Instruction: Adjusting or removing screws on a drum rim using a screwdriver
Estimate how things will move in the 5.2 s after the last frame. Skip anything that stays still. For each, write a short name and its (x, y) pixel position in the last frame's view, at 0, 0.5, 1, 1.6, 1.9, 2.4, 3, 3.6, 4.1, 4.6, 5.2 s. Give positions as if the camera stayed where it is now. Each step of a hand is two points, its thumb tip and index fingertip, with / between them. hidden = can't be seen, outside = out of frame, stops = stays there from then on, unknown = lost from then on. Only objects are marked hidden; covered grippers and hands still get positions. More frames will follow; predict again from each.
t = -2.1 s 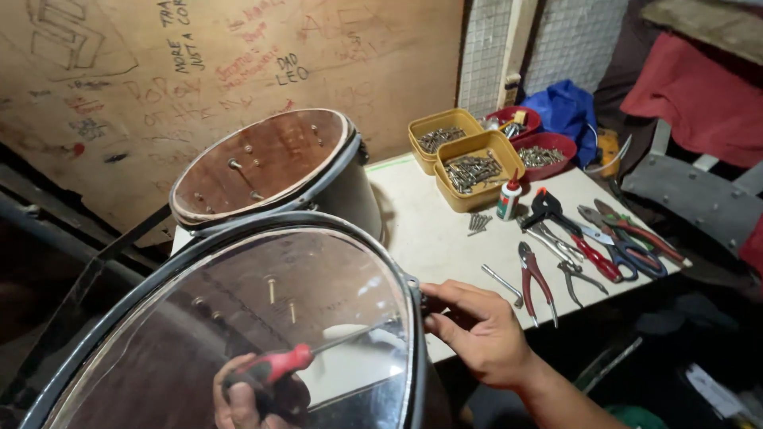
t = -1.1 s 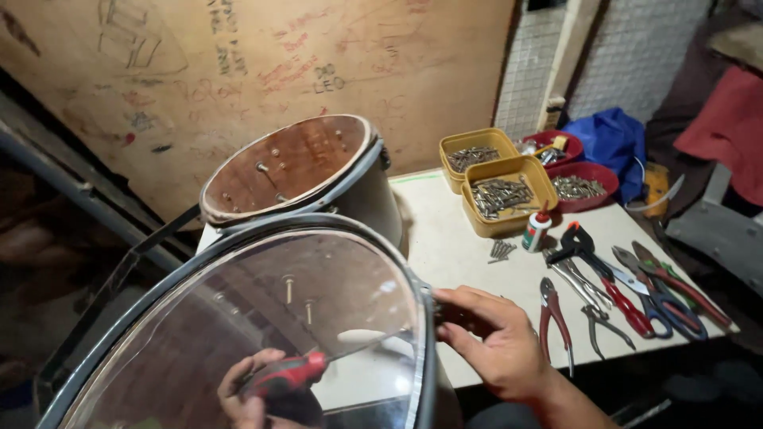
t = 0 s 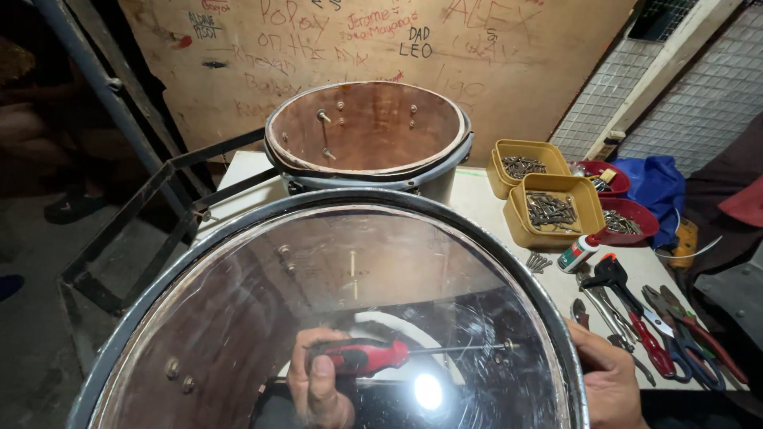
left hand: (322, 364)/(340, 340) (321, 363)/(339, 339) (317, 364)/(328, 336) (338, 373)/(335, 338) (340, 381)/(334, 343) (349, 370)/(334, 328) (350, 375)/(335, 336) (353, 376)/(333, 338) (342, 378)/(333, 330) (329, 372)/(321, 333) (333, 368)/(331, 339)
right hand: (538, 366)/(542, 315) (537, 360)/(528, 330) (547, 360)/(532, 328) (546, 359)/(536, 324) (546, 359)/(535, 326) (545, 357)/(533, 328) (532, 358)/(533, 312) (536, 361)/(533, 315) (533, 362)/(529, 319) (537, 363)/(531, 326) (539, 362)/(529, 331)

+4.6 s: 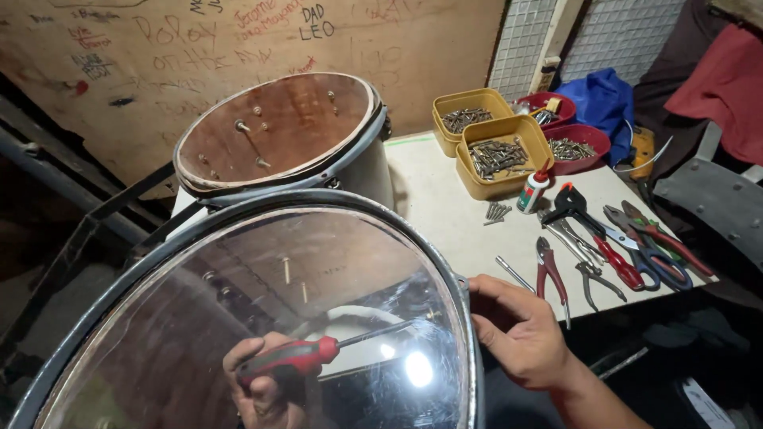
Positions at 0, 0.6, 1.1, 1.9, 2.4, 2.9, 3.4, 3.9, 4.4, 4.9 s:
red and black screwdriver: (324, 349) (322, 351) (318, 350) (328, 348) (327, 349) (301, 355) (317, 362) (312, 361) (310, 361) (316, 363)
chrome drum lug: hidden hidden (460, 308) hidden hidden (435, 335) (451, 315) (448, 316) (447, 312) (454, 317)
left hand: (260, 385)/(257, 347) (265, 380)/(266, 350) (251, 381)/(263, 345) (259, 381)/(271, 345) (264, 376)/(275, 343) (235, 379)/(253, 347) (253, 388)/(270, 353) (253, 389)/(267, 351) (249, 387)/(265, 354) (240, 387)/(281, 356)
right hand: (471, 320)/(462, 285) (465, 320)/(453, 292) (458, 323)/(450, 289) outside (524, 340)/(508, 302) (451, 329)/(449, 337) (456, 335)/(448, 290) (456, 329)/(439, 297) (457, 325)/(440, 301) (460, 328)/(446, 303)

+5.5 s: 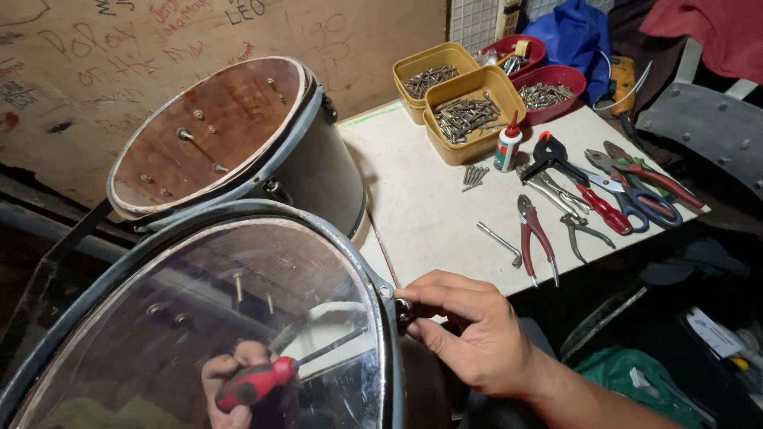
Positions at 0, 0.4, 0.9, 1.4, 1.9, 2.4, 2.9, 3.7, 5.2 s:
red and black screwdriver: (284, 369) (290, 367) (283, 360) (274, 372) (292, 362) (267, 378) (303, 356) (294, 359) (292, 357)
left hand: (244, 411)/(230, 365) (211, 405)/(235, 378) (198, 416)/(214, 374) outside/(182, 374) (194, 401)/(215, 351) outside/(209, 399) (251, 404)/(218, 362) (250, 412)/(204, 367) (195, 412)/(229, 352)
right hand: (410, 323)/(396, 297) (421, 316)/(407, 296) (416, 313)/(403, 290) (418, 306)/(417, 261) (451, 335)/(440, 259) (491, 311)/(457, 261) (479, 346)/(456, 265) (471, 377)/(452, 264) (469, 354)/(456, 258)

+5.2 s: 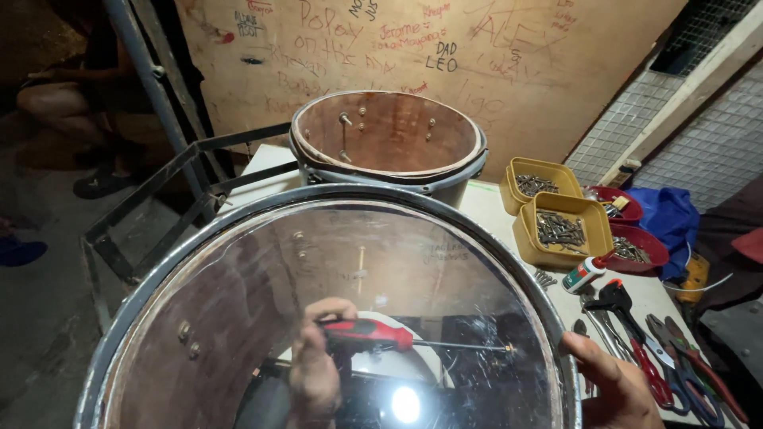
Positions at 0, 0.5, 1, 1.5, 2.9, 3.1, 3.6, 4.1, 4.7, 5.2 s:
red and black screwdriver: (403, 340) (406, 342) (389, 340) (397, 339) (396, 345) (399, 345) (383, 349) (396, 351) (407, 354) (408, 356)
left hand: (314, 337)/(343, 305) (343, 365)/(344, 320) (338, 337)/(339, 311) (348, 334)/(350, 312) (327, 352)/(346, 321) (334, 333)/(338, 308) (317, 333)/(332, 309) (318, 343)/(350, 322) (322, 336)/(357, 327) (334, 333)/(367, 325)
right hand: (543, 426)/(568, 338) (545, 421)/(574, 339) (601, 419)/(597, 339) (607, 426)/(603, 341) (585, 420)/(588, 337) outside/(560, 342) (535, 381)/(550, 345) (551, 370)/(553, 349) (585, 367)/(565, 348) outside/(570, 345)

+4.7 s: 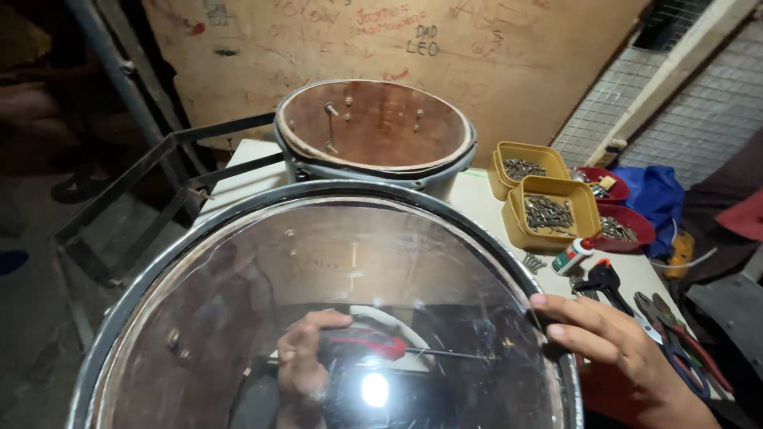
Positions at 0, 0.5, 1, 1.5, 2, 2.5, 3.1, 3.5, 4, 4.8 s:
left hand: (307, 335)/(344, 324) (319, 332)/(354, 321) (323, 341)/(336, 347) (321, 343)/(348, 308) (330, 356)/(351, 310) (326, 352)/(350, 313) (312, 320)/(342, 302) (339, 370)/(339, 321) (326, 354)/(351, 326) (343, 364)/(339, 316)
right hand: (573, 350)/(553, 333) outside/(558, 330) (573, 418)/(557, 330) (603, 404)/(560, 325) outside/(562, 328) (565, 357)/(556, 333) (550, 355)/(545, 338) (552, 351)/(547, 336) (545, 355)/(551, 335) (545, 356)/(548, 335)

